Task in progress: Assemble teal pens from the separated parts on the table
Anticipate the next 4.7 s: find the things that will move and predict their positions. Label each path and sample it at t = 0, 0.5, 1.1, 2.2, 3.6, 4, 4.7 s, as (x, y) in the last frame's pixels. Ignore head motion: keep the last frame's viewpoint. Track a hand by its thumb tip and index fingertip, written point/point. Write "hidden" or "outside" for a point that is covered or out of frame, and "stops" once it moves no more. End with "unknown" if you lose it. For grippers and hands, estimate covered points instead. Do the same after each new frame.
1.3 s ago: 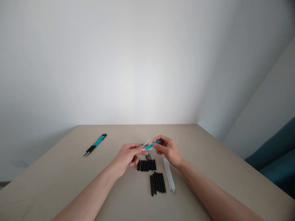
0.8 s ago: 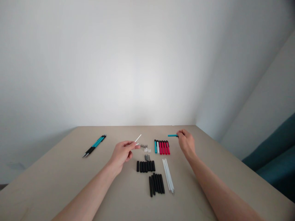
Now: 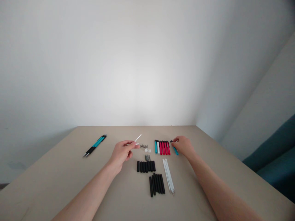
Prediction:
white ink refill: (136, 139) (137, 140) (138, 141) (141, 140) (147, 146) (158, 140) (172, 170)
left hand: (137, 142)/(137, 144) (137, 143)/(137, 145) (139, 144)/(138, 146) (142, 144)/(141, 147) (147, 149)/(149, 153) (147, 150)/(148, 154) (145, 149)/(146, 154)
right hand: (174, 143)/(173, 143) (173, 143)/(173, 145) (171, 139)/(170, 141) (156, 146)/(154, 148) (152, 144)/(151, 146) (167, 132)/(166, 136) (172, 157)/(176, 161)

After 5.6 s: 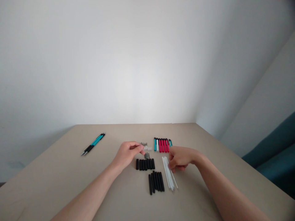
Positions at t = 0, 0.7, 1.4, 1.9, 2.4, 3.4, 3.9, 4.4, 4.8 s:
long black pen tube: hidden hidden (144, 148) (144, 147) (144, 147) (134, 148) (133, 148) (132, 148) (136, 149)
left hand: (144, 146)/(145, 151) (149, 151)/(148, 149) (146, 144)/(145, 148) (144, 143)/(144, 147) (144, 143)/(144, 146) (137, 144)/(137, 148) (136, 144)/(136, 148) (134, 144)/(135, 148) (138, 145)/(138, 150)
right hand: (173, 168)/(174, 173) (148, 155)/(144, 151) (148, 153)/(147, 155) (149, 151)/(148, 153) (148, 151)/(147, 152) (152, 154)/(145, 157) (152, 155)/(143, 157) stops

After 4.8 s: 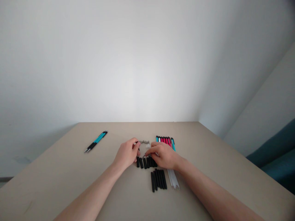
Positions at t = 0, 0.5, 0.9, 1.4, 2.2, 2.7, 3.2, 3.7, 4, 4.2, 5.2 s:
long black pen tube: (138, 147) (139, 147) (134, 142) (138, 143) (140, 145) stops
right hand: (154, 154)/(145, 157) (153, 155)/(144, 156) (154, 155)/(143, 155) (154, 153)/(147, 154) (161, 149)/(157, 152) (159, 153)/(154, 156) (160, 153)/(155, 156) (160, 154)/(152, 155) (159, 154)/(151, 155) (160, 153)/(152, 154) (157, 155)/(148, 154)

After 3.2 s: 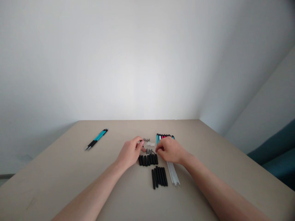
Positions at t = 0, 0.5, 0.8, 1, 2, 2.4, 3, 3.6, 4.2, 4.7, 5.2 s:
long black pen tube: (142, 143) (142, 143) (141, 143) (142, 143) (142, 143) (142, 143) (149, 144) (148, 140) (149, 148) (149, 180) (150, 182)
left hand: (143, 142)/(145, 146) (144, 142)/(144, 146) (144, 142)/(144, 145) (144, 142)/(145, 146) (144, 142)/(145, 145) (144, 142)/(145, 145) (148, 142)/(150, 144) (145, 140)/(147, 141) (146, 139)/(146, 147) (144, 138)/(139, 153) (143, 138)/(139, 152)
right hand: (161, 151)/(155, 154) (160, 151)/(152, 153) (160, 151)/(152, 153) (160, 151)/(153, 152) (158, 153)/(148, 151) (158, 152)/(149, 151) (150, 148)/(149, 147) (153, 139)/(152, 141) (152, 147)/(150, 148) (152, 173)/(147, 181) (154, 173)/(147, 183)

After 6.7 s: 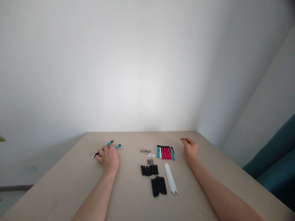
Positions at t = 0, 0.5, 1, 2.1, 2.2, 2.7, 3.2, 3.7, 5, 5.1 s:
teal and black pen: (114, 149) (153, 160) (153, 149) (150, 151) (149, 150) (151, 151) (149, 153) (152, 151) (158, 146) (157, 146)
left hand: (112, 150)/(114, 149) (145, 157)/(150, 154) (147, 151)/(147, 150) (139, 150)/(138, 158) (141, 150)/(139, 154) (142, 151)/(140, 156) (141, 150)/(140, 156) (140, 150)/(141, 153) (137, 152)/(141, 149) (137, 152)/(141, 149)
right hand: (184, 142)/(181, 140) (155, 159)/(154, 157) (163, 146)/(169, 155) (161, 148)/(162, 153) (161, 147)/(161, 154) (161, 146)/(163, 154) (159, 147)/(158, 154) (160, 147)/(159, 152) (164, 143)/(162, 146) (164, 143)/(162, 146)

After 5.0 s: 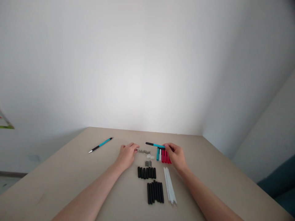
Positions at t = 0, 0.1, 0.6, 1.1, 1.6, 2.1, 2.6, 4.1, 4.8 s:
teal and black pen: (157, 145) (157, 146) (152, 149) (149, 154) (148, 152) (147, 155) (149, 154) (156, 150) (155, 149)
black rubber grip: hidden hidden hidden hidden hidden hidden hidden (129, 158) (134, 169)
left hand: (135, 151)/(140, 149) (135, 151)/(139, 148) (142, 152)/(142, 148) (145, 157)/(143, 155) (141, 152)/(140, 155) (145, 155)/(145, 154) (144, 154)/(143, 156) (138, 163)/(137, 164) (135, 178)/(137, 171)
right hand: (165, 144)/(162, 147) (164, 144)/(162, 147) (161, 147)/(159, 151) (159, 148)/(160, 158) (157, 150)/(155, 153) (154, 153)/(152, 160) (155, 154)/(152, 158) (160, 150)/(157, 152) (160, 151)/(158, 152)

